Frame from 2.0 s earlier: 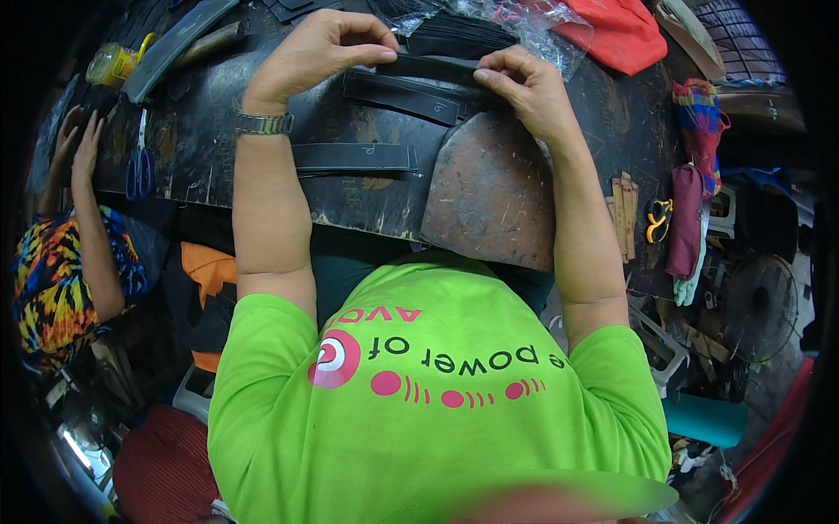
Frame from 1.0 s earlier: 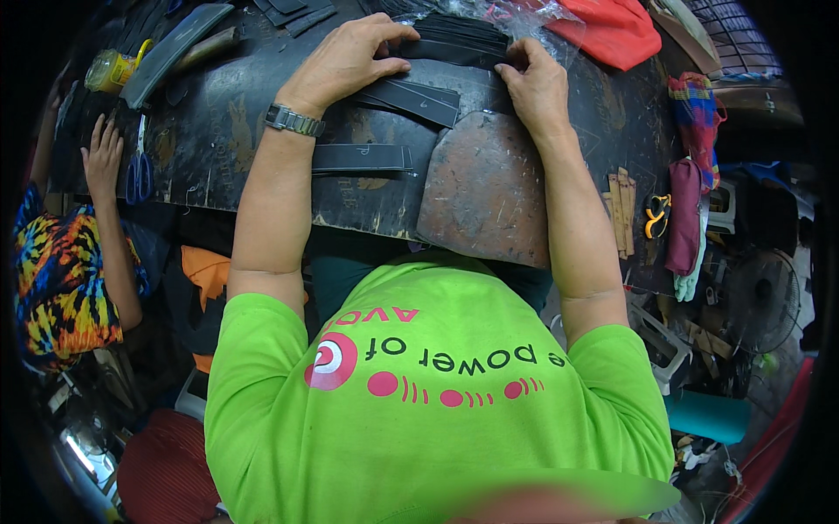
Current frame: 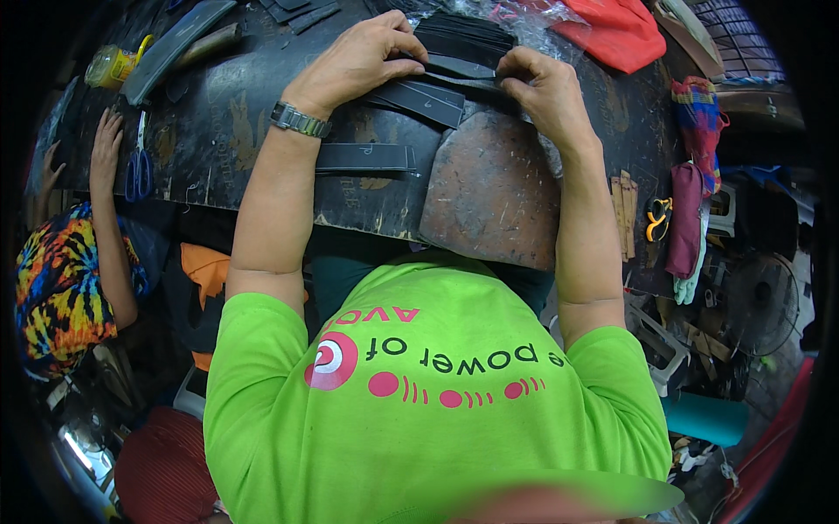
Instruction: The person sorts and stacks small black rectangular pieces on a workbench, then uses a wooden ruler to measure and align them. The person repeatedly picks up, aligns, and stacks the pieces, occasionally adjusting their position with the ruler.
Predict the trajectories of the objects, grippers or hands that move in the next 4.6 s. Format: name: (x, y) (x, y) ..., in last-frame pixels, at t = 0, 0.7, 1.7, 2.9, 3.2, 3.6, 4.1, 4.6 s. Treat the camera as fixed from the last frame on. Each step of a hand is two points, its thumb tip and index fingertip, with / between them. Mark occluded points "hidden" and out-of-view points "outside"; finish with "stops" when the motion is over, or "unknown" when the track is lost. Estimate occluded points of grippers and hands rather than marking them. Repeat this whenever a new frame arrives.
bunch of black rectangular strips: (412, 100) (406, 92) (417, 76) (436, 52) stops
left hand: (417, 69)/(423, 52) (380, 90)/(395, 47) (393, 85)/(405, 56) (432, 35)/(441, 28) (437, 36)/(445, 31) (439, 37)/(441, 35) stops
right hand: (504, 81)/(503, 66) (438, 108)/(443, 78) (446, 91)/(440, 60) (453, 67)/(449, 57) (456, 65)/(446, 58) (451, 70)/(445, 59) (451, 71)/(442, 58) (442, 82)/(440, 60)

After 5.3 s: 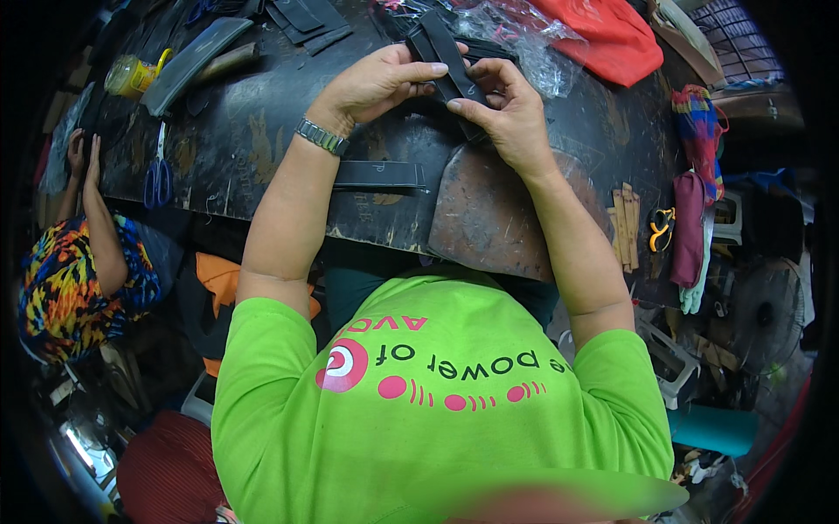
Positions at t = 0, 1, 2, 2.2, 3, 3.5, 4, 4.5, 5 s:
bunch of black rectangular strips: (450, 73) (454, 76) (456, 90) (459, 87) (463, 89) (474, 85) (469, 91) (469, 89) (472, 79)
left hand: (441, 66)/(459, 49) (449, 68)/(458, 74) (453, 89)/(451, 75) (449, 71)/(451, 68) (456, 79)/(456, 70) (441, 69)/(456, 55) (455, 87)/(454, 70) (456, 77)/(458, 54) (443, 62)/(449, 46)
right hand: (449, 102)/(466, 71) (461, 86)/(475, 61) (469, 81)/(473, 73) (487, 71)/(495, 70) (481, 76)/(479, 63) (515, 57)/(507, 54) (476, 79)/(475, 68) (475, 78)/(475, 67) (497, 65)/(495, 56)

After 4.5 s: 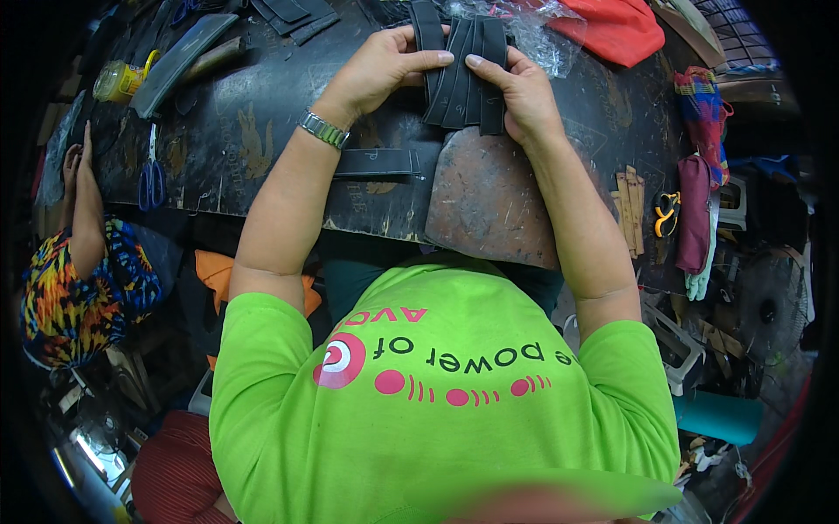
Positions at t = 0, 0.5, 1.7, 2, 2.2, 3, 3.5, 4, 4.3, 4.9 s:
bunch of black rectangular strips: (463, 72) (466, 61) (470, 63) (464, 70) (463, 72) (466, 67) (458, 76) (442, 53) (460, 52) (454, 59)
left hand: (448, 59)/(451, 37) (435, 44)/(440, 29) (437, 58)/(446, 35) (445, 64)/(449, 39) (446, 66)/(450, 42) (449, 61)/(454, 45) (460, 79)/(461, 55) (446, 52)/(447, 40) (448, 46)/(465, 30) (450, 52)/(463, 50)
right hand: (469, 60)/(469, 49) (491, 46)/(490, 37) (495, 43)/(488, 40) (471, 57)/(469, 50) (468, 59)/(465, 51) (476, 56)/(473, 42) (471, 51)/(455, 34) (442, 87)/(462, 36) (461, 74)/(466, 34) (468, 61)/(480, 29)

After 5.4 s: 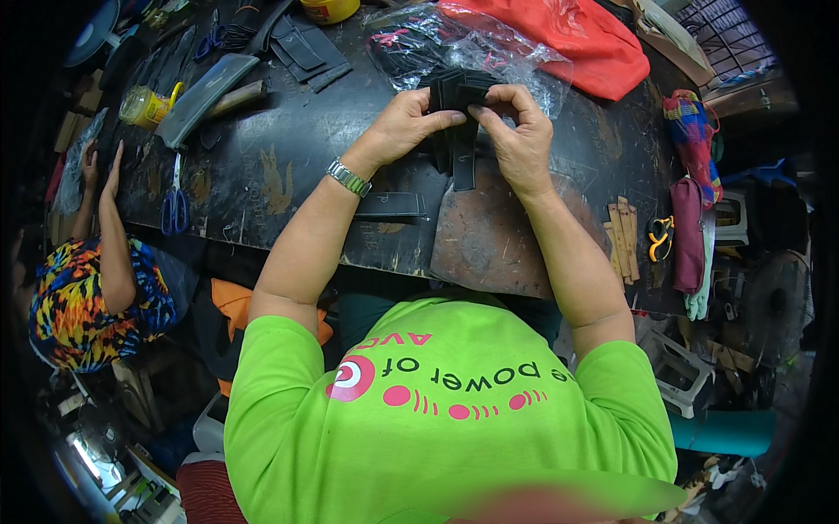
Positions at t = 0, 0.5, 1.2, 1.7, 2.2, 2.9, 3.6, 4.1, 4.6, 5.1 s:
bunch of black rectangular strips: (459, 118) (456, 117) (431, 116) (432, 125) (430, 124) (414, 153) stops
left hand: (461, 117)/(466, 109) (454, 105)/(465, 100) (407, 121)/(421, 94) (404, 133)/(430, 85) (400, 127)/(413, 107) (419, 111)/(427, 87) (426, 113)/(437, 95) (424, 120)/(428, 111) (431, 125)/(438, 116) (434, 126)/(444, 112)
right hand: (476, 108)/(483, 93) (464, 110)/(482, 73) (467, 132)/(457, 98) (473, 138)/(457, 89) (472, 134)/(453, 102) (507, 106)/(508, 85) (496, 118)/(504, 102) (502, 117)/(505, 97) (510, 111)/(510, 91) (504, 123)/(504, 105)

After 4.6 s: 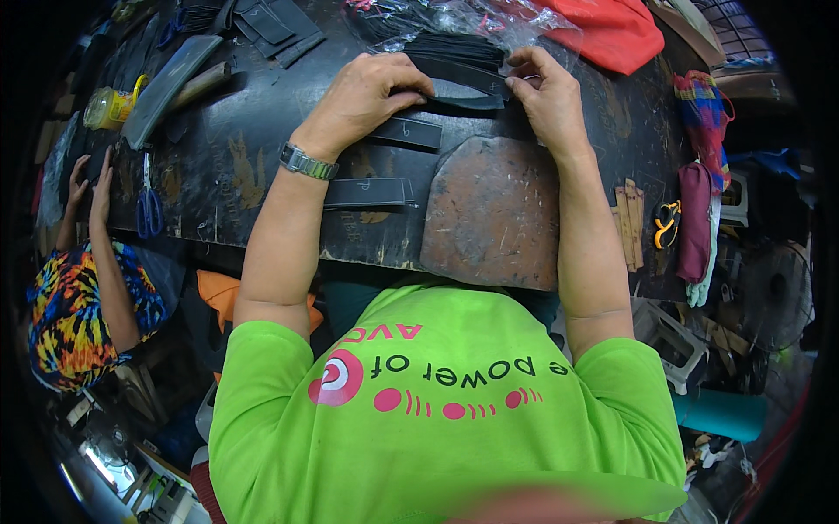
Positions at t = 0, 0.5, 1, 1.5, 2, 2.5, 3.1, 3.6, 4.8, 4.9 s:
small bunch of black rectangular strips: (456, 96) (456, 109) (457, 105) (456, 105) (454, 112) (456, 109) (456, 107) (452, 107) (449, 101) (447, 100)
right hand: (509, 80)/(509, 58) (501, 93)/(502, 73) (493, 77)/(500, 65) (493, 84)/(501, 76) (497, 67)/(503, 57) (497, 84)/(495, 78) (485, 93)/(484, 81) (496, 75)/(488, 53) (489, 74)/(485, 56) (488, 75)/(484, 55)

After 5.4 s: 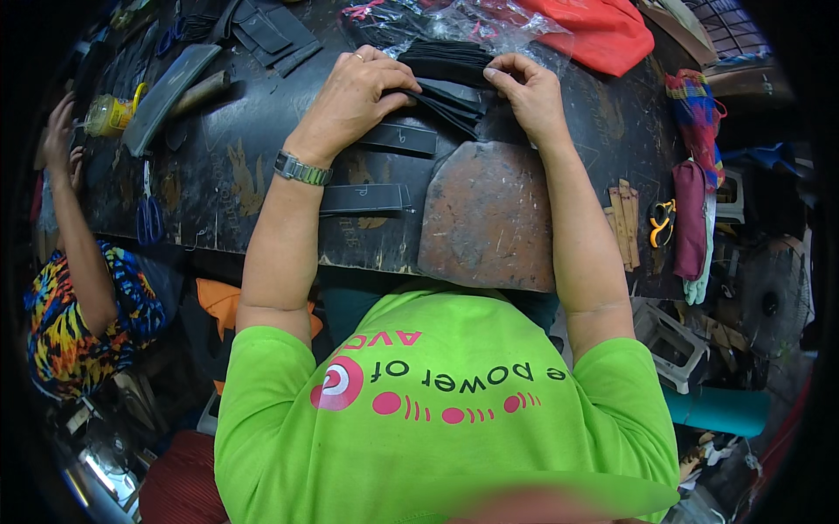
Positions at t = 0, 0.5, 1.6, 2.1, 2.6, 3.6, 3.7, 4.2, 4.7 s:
small bunch of black rectangular strips: (442, 106) (443, 107) (445, 115) (442, 101) (438, 93) (395, 105) (399, 103) (395, 93) (396, 89)
thick stack of black strips: (446, 59) (446, 59) (446, 59) (446, 59) (446, 59) (439, 62) (439, 61) (416, 52) (420, 22)
clear plastic bag with dark contents: (460, 25) (460, 25) (460, 25) (460, 25) (460, 25) (449, 18) (449, 15) (448, 21) (455, 8)
left hand: (410, 98)/(415, 87) (410, 99)/(416, 88) (412, 102)/(421, 92) (410, 98)/(428, 74) (404, 96)/(419, 72) (387, 99)/(387, 72) (398, 110)/(398, 75) (394, 110)/(403, 78) (393, 105)/(401, 74)
right hand: (486, 71)/(487, 68) (486, 74)/(485, 67) (491, 73)/(489, 67) (468, 114)/(466, 93) (471, 102)/(465, 83) (479, 78)/(472, 42) (480, 75)/(472, 40) (440, 65)/(422, 36) (467, 38)/(459, 12)

